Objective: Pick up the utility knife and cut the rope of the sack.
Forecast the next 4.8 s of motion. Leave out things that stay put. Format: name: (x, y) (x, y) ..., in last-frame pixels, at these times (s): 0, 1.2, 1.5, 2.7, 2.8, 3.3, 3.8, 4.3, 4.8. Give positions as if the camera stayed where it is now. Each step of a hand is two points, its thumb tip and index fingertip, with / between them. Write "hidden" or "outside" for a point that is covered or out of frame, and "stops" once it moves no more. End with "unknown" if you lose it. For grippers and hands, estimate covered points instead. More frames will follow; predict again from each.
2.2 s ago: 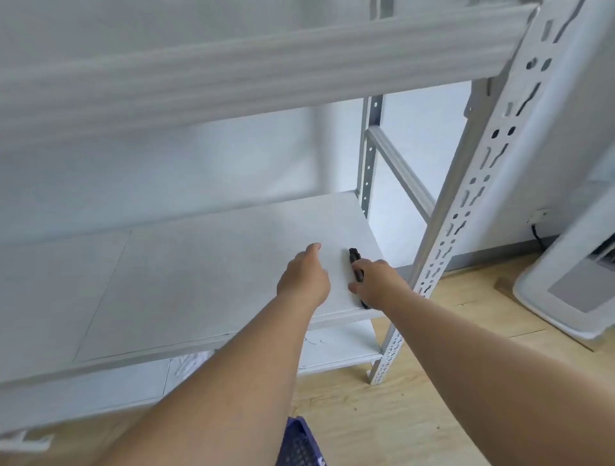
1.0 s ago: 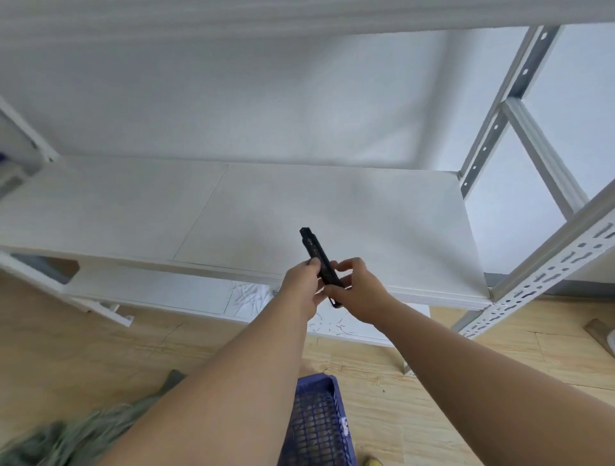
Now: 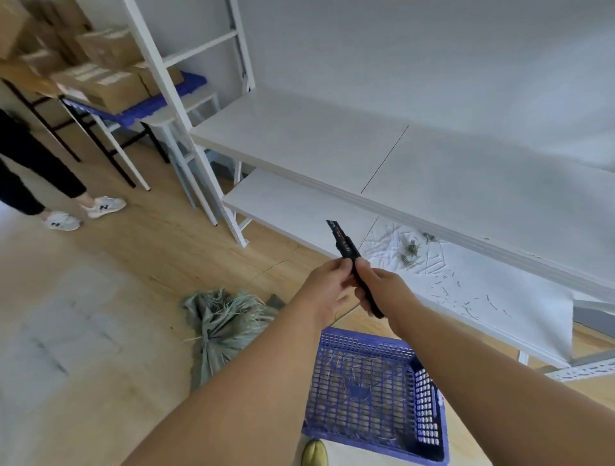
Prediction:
black utility knife: (357, 270) (242, 347) (234, 341) (229, 310) (218, 314) (223, 322) (235, 324) (244, 327) (242, 327)
green woven sack: (231, 336) (231, 336) (231, 336) (243, 361) (240, 361) (235, 365) (229, 367) (235, 367) (236, 366)
thin pale tie string: hidden (203, 341) (203, 341) (203, 341) (203, 341) (203, 341) (203, 341) (225, 338) (226, 336)
left hand: (349, 260)/(361, 261) (198, 360)/(204, 357) (202, 359)/(203, 351) (238, 336)/(231, 326) (236, 334)/(226, 321) (225, 335)/(209, 320) (201, 331)/(201, 326) (230, 339)/(225, 330) (230, 332)/(228, 328)
right hand: (357, 258)/(352, 283) (225, 357)/(236, 359) (221, 355)/(228, 354) (218, 318)/(218, 310) (207, 320)/(207, 317) (218, 332)/(222, 322) (225, 333)/(229, 326) (232, 336)/(240, 329) (232, 336)/(238, 331)

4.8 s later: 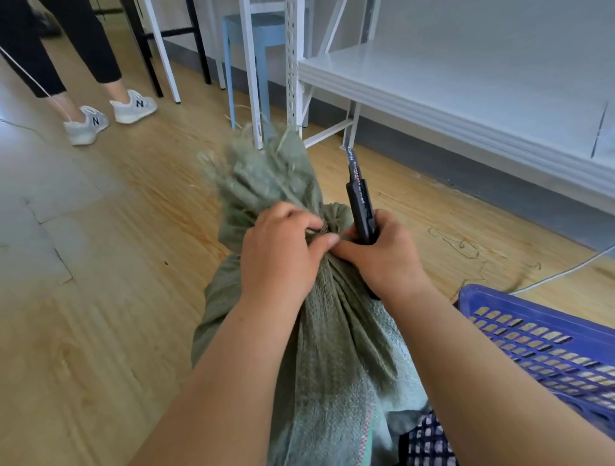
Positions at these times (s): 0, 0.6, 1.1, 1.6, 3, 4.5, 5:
black utility knife: (364, 221) (368, 226) (368, 227) (370, 227) (347, 222) (362, 271) (359, 271)
green woven sack: (322, 327) (318, 329) (307, 329) (320, 335) (324, 344) stops
thin pale tie string: (325, 232) (310, 241) (316, 240) (329, 245) (327, 248) (329, 233) (327, 235)
left hand: (335, 227)/(324, 219) (283, 230)/(280, 226) (232, 161)/(218, 142) (324, 238)/(325, 240) (329, 251)/(322, 247) (325, 239)/(327, 235) (324, 239)/(324, 234)
right hand: (331, 243)/(349, 231) (334, 247)/(351, 233) (332, 245)/(349, 234) (336, 249)/(355, 236) (332, 252)/(333, 232) (365, 279)/(349, 231) (366, 281)/(346, 228)

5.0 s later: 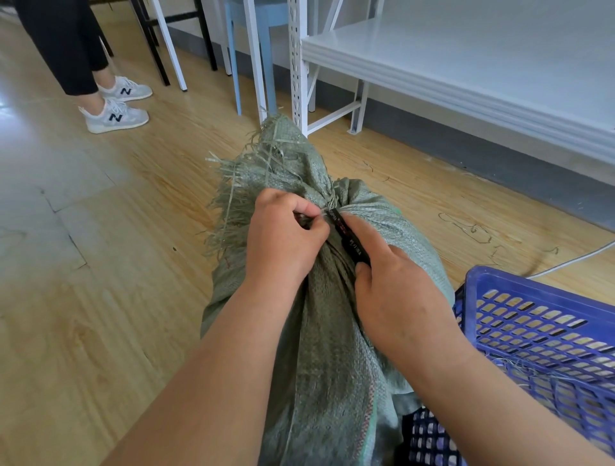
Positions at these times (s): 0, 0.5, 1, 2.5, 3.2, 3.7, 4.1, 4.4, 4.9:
black utility knife: (356, 248) (355, 248) (352, 250) (344, 249) (341, 244) (341, 246) (354, 231) (370, 223) (355, 190)
thin pale tie string: (326, 213) (326, 212) (325, 211) (322, 209) (320, 210) (321, 212) (305, 209) (308, 212) (315, 212)
left hand: (323, 217)/(322, 211) (323, 216)/(321, 210) (321, 214)/(320, 210) (318, 214)/(318, 211) (317, 214)/(318, 210) (320, 216)/(322, 212) (286, 198)/(285, 190) (290, 200)/(293, 234) (316, 223)/(317, 203)
right hand: (363, 258)/(342, 203) (361, 257)/(341, 204) (357, 257)/(339, 204) (351, 259)/(336, 204) (346, 255)/(334, 199) (346, 257)/(333, 201) (351, 241)/(363, 189) (352, 238)/(366, 235) (325, 207)/(348, 195)

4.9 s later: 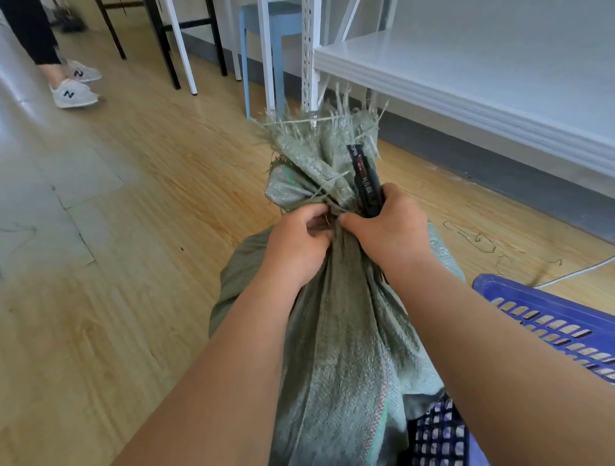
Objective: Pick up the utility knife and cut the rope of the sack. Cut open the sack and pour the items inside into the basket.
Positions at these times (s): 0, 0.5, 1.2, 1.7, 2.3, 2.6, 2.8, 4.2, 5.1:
black utility knife: (370, 195) (369, 197) outside outside outside outside (585, 235) outside (549, 305)
green woven sack: (332, 322) (327, 317) (562, 149) (562, 149) (562, 149) (562, 149) (562, 149) (485, 293) (453, 326)
thin pale tie string: (329, 216) (293, 186) outside outside hidden hidden hidden hidden hidden
left hand: (331, 226)/(331, 207) (276, 141)/(278, 152) outside outside outside outside (515, 186)/(529, 162) (551, 286)/(575, 256) (551, 427)/(548, 383)
right hand: (340, 211)/(363, 200) (341, 194)/(354, 190) outside outside outside outside (591, 195)/(558, 205) outside (533, 326)/(554, 305)

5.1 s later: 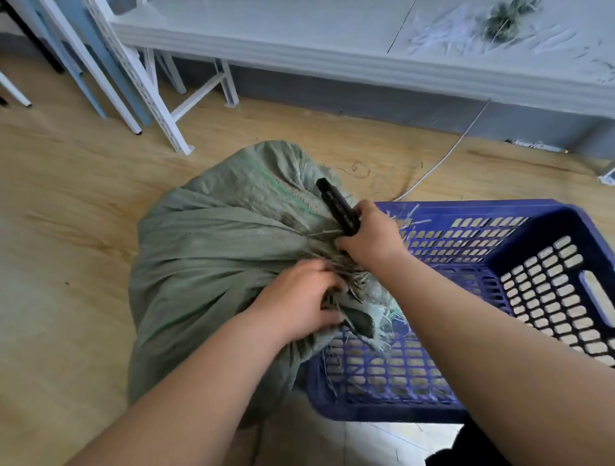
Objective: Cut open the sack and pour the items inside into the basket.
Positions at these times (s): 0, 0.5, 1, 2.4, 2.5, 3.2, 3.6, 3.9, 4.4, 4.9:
black utility knife: (346, 216) (405, 222) (378, 259) (362, 209) (359, 208) (294, 131) (343, 114) (377, 143) (452, 86) outside
green woven sack: (240, 269) (252, 269) (270, 302) (276, 309) (274, 308) (268, 280) (228, 213) (190, 118) hidden hidden
left hand: (348, 311)/(349, 279) (318, 254)/(339, 236) (283, 218)/(285, 202) (235, 220)/(251, 198) (234, 213)/(240, 212) (265, 148)/(266, 159) (243, 178)/(245, 167) (242, 139)/(245, 147) (422, 82)/(397, 114) (390, 99)/(367, 87)
right hand: (337, 238)/(352, 214) (393, 236)/(404, 229) (366, 278)/(376, 265) (352, 223)/(360, 215) (350, 224)/(358, 216) (268, 156)/(279, 156) (312, 142)/(322, 141) (347, 166)/(359, 168) (431, 126)/(440, 139) outside

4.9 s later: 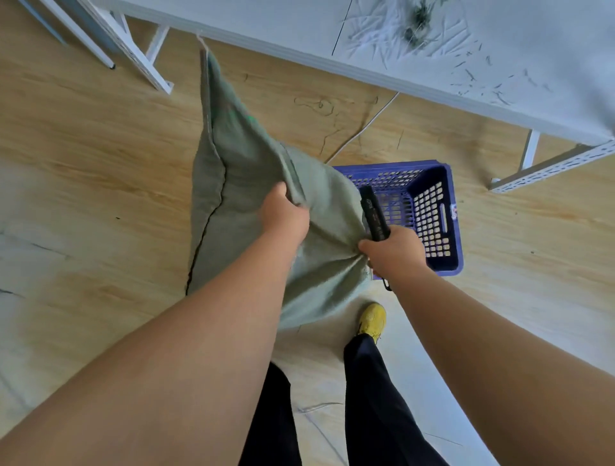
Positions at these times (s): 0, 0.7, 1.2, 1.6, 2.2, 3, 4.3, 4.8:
black utility knife: (378, 229) (402, 134) (416, 143) (417, 135) (383, 135) outside outside outside
green woven sack: (269, 216) (301, 218) (309, 225) (317, 219) (333, 240) (478, 178) (522, 200) (576, 221)
left hand: (301, 207)/(297, 193) (322, 218)/(328, 208) (285, 250)/(275, 240) (273, 222)/(275, 208) (296, 252)/(290, 229) (410, 40)/(422, 42) (422, 83)/(435, 74) outside
right hand: (360, 241)/(367, 244) (396, 158)/(393, 145) (410, 164)/(408, 151) (412, 154)/(410, 143) (375, 154)/(375, 149) outside outside outside

